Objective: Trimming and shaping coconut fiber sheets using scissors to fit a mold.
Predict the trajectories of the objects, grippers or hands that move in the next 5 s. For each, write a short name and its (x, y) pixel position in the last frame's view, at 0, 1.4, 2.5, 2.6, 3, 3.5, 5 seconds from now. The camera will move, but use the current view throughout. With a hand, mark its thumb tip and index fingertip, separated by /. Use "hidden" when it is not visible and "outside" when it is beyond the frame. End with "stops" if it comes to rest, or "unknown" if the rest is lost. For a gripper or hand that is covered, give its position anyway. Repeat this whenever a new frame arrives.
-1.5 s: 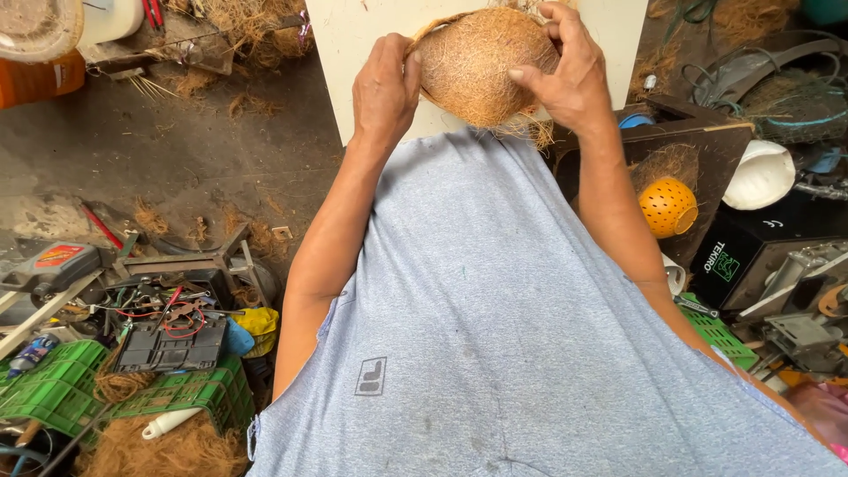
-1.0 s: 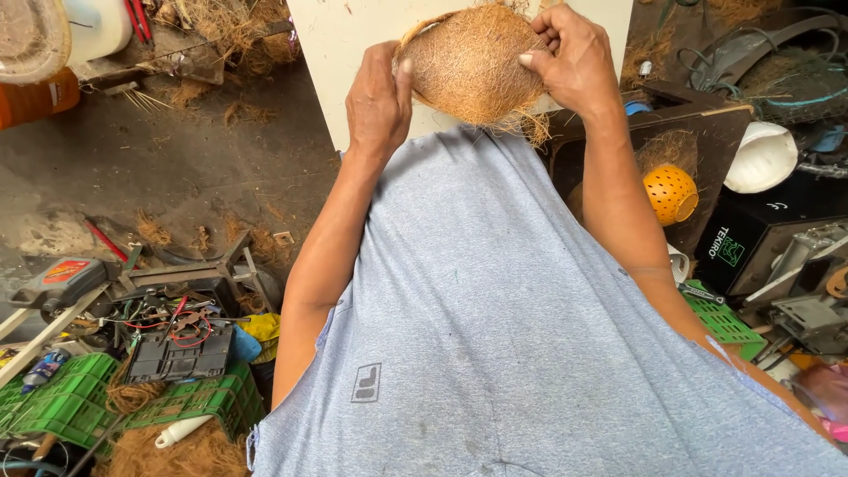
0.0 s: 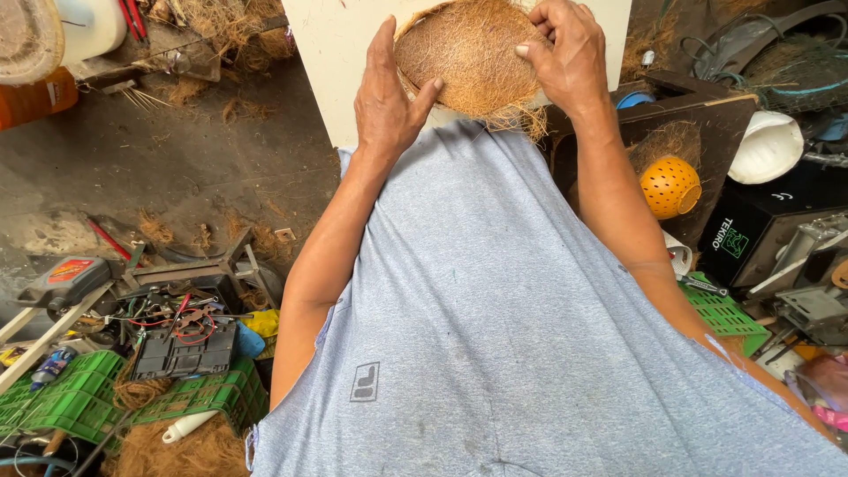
rounded coconut fiber piece: (469, 56) (477, 53) (475, 53) (474, 56) (474, 56) (471, 62) (498, 60)
coconut fiber sleeve: (411, 23) (399, 44) (410, 23) (414, 19) (416, 18) (413, 23) (507, 1)
left hand: (439, 81)/(387, 21) (462, 100)/(473, 96) (433, 55)/(397, 11) (428, 58)/(402, 21) (420, 61)/(394, 22) (419, 62)/(390, 17) (503, 69)/(479, 10)
right hand: (521, 47)/(534, 29) (536, 57)/(551, 37) (534, 57)/(549, 38) (534, 58)/(548, 38) (581, 45)/(576, 38) (539, 73)/(550, 61) (541, 56)/(545, 52)

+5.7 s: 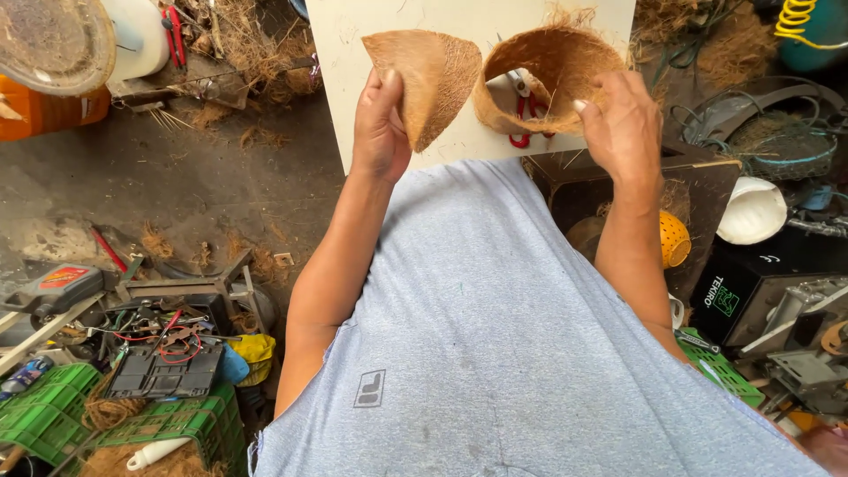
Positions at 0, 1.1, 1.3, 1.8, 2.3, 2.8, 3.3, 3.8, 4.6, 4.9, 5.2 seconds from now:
rounded coconut fiber piece: (427, 80) (350, 79) (337, 72) (334, 88) (341, 90) (346, 90) (354, 91) (367, 91) (358, 85) (361, 84) (361, 92)
coconut fiber sleeve: (554, 77) (452, 57) (431, 51) stops
left hand: (398, 74)/(401, 50) (348, 82)/(324, 69) (338, 79)/(312, 68) (336, 105)/(315, 84) (346, 106)/(321, 87) (349, 109)/(330, 90) (316, 117)/(330, 92) (326, 119)/(348, 99) (372, 99)/(355, 83) (374, 100)/(357, 86) (367, 104)/(345, 83)
right hand: (581, 101)/(594, 82) outside (373, 94)/(379, 39) (371, 89)/(365, 53) (377, 92)/(409, 95) (385, 92)/(414, 94) (392, 92)/(422, 86) (402, 89)/(422, 53) (398, 106)/(407, 83) (406, 100)/(415, 98) (404, 111)/(416, 91)

